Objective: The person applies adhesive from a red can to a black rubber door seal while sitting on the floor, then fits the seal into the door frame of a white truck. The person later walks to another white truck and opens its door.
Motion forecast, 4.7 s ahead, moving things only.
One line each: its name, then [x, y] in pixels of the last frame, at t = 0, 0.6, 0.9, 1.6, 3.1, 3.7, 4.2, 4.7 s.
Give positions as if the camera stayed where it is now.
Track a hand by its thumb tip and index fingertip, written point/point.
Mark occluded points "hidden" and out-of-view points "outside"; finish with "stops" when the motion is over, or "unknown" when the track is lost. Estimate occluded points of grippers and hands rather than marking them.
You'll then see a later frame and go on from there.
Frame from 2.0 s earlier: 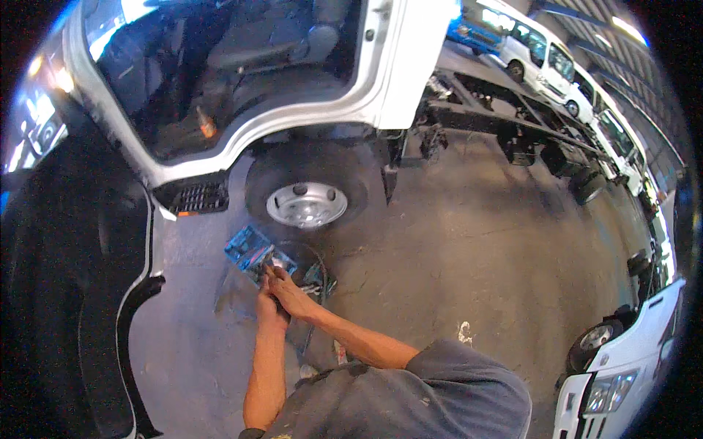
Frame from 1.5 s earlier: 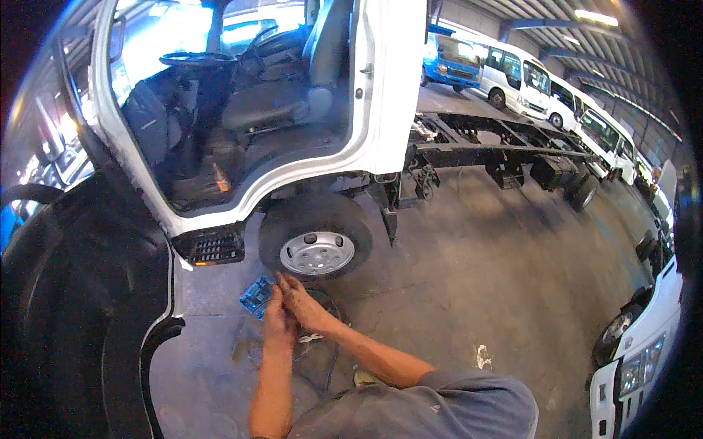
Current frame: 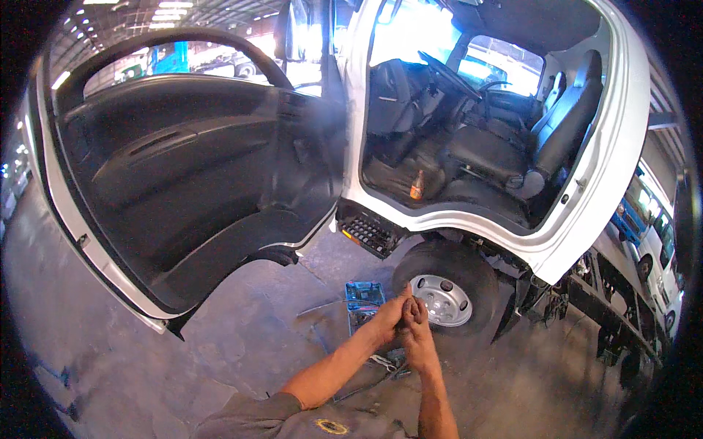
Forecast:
left hand: [412, 290]/[424, 305] [421, 286]/[430, 306] [430, 285]/[436, 302] [420, 275]/[427, 299] [378, 268]/[392, 277] [358, 277]/[377, 284] [330, 294]/[331, 298] [308, 305]/[311, 306]
right hand: [405, 325]/[411, 299] [417, 321]/[423, 292] [423, 316]/[429, 289] [417, 308]/[416, 285] [379, 304]/[382, 276] [373, 298]/[378, 285] [347, 317]/[348, 303] [337, 299]/[339, 312]

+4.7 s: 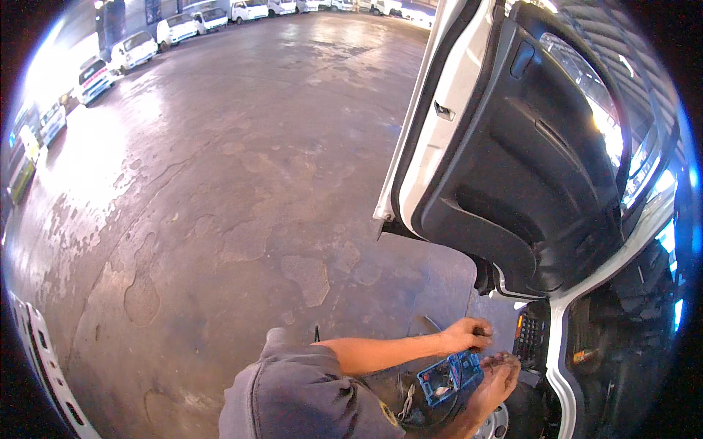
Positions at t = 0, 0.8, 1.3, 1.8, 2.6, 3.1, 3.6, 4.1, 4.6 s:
left hand: [492, 340]/[488, 342] [473, 317]/[463, 330] [471, 322]/[476, 316] [482, 331]/[494, 332] [484, 349]/[494, 341] [486, 320]/[489, 338] [465, 302]/[467, 319] [399, 337]/[403, 330] [283, 310]/[285, 320]
right hand: [513, 362]/[501, 368] [486, 340]/[477, 346] [477, 331]/[464, 333] [494, 337]/[483, 325] [509, 346]/[486, 329] [482, 340]/[481, 323] [451, 330]/[459, 314] [385, 348]/[396, 329] [372, 355]/[368, 359]

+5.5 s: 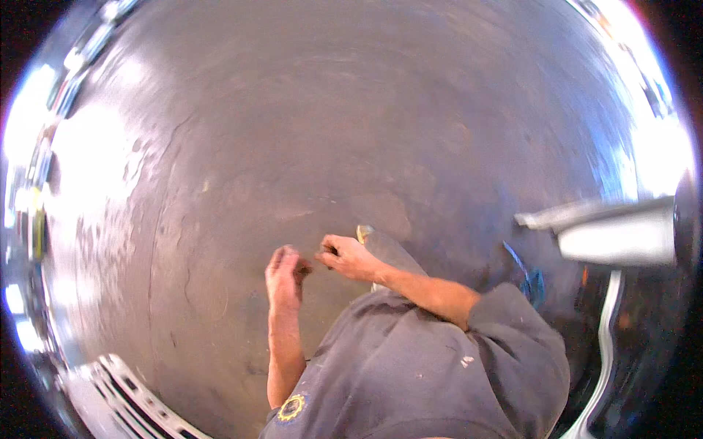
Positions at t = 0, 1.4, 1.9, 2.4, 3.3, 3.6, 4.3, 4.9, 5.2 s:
left hand: [288, 249]/[292, 256] [188, 28]/[194, 30] [163, 20]/[164, 21] [159, 10]/[160, 10] outside outside outside [139, 2]/[140, 3] [136, 7]/[137, 7]
right hand: [320, 255]/[329, 255] [181, 25]/[187, 30] [164, 14]/[163, 20] outside/[174, 1] outside outside outside [139, 1]/[140, 1] [136, 4]/[138, 4]

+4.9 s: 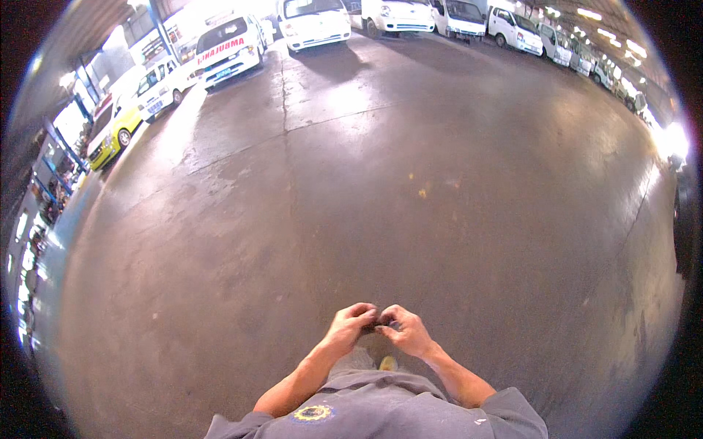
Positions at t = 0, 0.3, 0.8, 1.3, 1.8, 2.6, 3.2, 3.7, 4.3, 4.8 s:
left hand: [373, 312]/[377, 313] [369, 216]/[373, 221] [394, 101]/[395, 103] [391, 53]/[395, 55] [387, 20]/[389, 23] [373, 15]/[377, 15] [372, 13]/[374, 13] [372, 13]/[374, 13] [369, 10]/[370, 10] [362, 8]/[364, 8]
right hand: [379, 328]/[383, 321] [381, 206]/[386, 215] [426, 96]/[403, 94] [407, 54]/[392, 52] [393, 21]/[387, 22] [380, 14]/[377, 13] [376, 13]/[373, 12] [374, 11]/[372, 11] [372, 9]/[370, 9] [366, 7]/[364, 8]

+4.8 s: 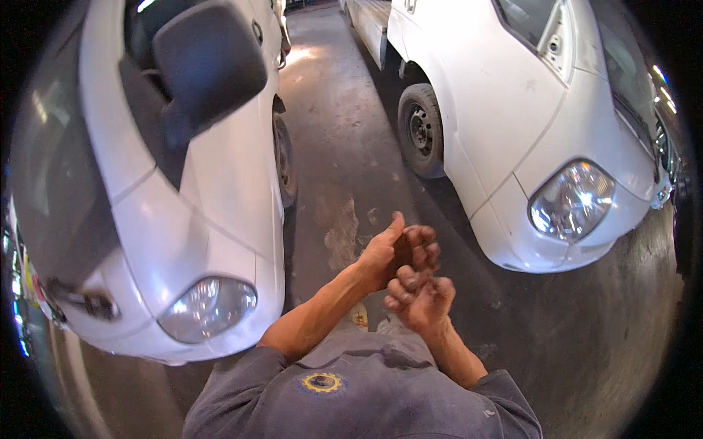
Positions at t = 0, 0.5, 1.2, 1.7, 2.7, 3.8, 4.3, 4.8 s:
white truck rear door with grey inner panel: hidden [315, 6] [315, 6] [315, 6] [232, 21] [329, 16] [327, 9] [329, 20]
black rubber door seal: hidden hidden hidden hidden hidden [322, 19] [332, 13] [377, 6]
left hand: [401, 218]/[423, 237] [387, 62]/[394, 72] [333, 19]/[336, 22] [281, 8]/[281, 9] [250, 11]/[247, 18] [354, 12]/[354, 18] [356, 6]/[357, 11] [349, 23]/[350, 27]
right hand: [438, 283]/[416, 257] [402, 75]/[393, 72] [345, 21]/[339, 23] [335, 12]/[334, 13] outside [299, 10]/[300, 11] [320, 27]/[313, 31] [312, 51]/[317, 53]

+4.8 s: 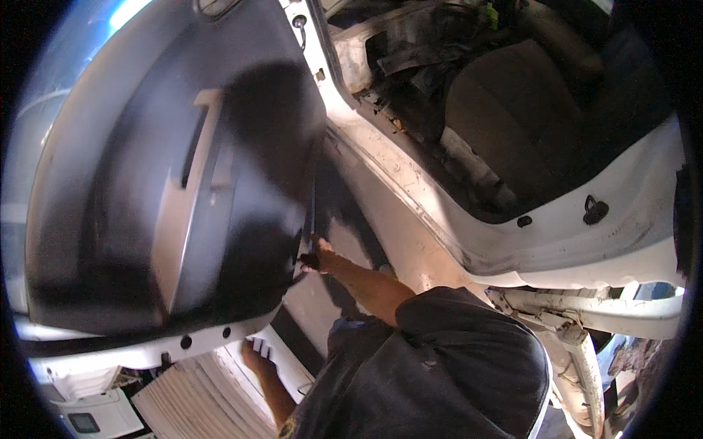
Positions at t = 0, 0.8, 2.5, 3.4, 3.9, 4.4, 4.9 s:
white truck rear door with grey inner panel: [165, 176] [151, 172] [168, 234] [202, 208] [180, 183] [228, 172] [349, 146]
black rubber door seal: [143, 333] [165, 252] [184, 313] [172, 286] [158, 284] [216, 234] [352, 203]
left hand: [240, 338]/[248, 336] [287, 311]/[280, 290] [188, 332]/[149, 337] [194, 303]/[184, 300] [210, 310]/[203, 303] [303, 307]/[289, 297] [400, 284]/[388, 277]
right hand: [308, 237]/[303, 246] [300, 259]/[299, 254] [325, 254]/[327, 257] [278, 291]/[278, 292] [280, 290]/[279, 292] [332, 289]/[327, 289] [391, 297]/[395, 277]

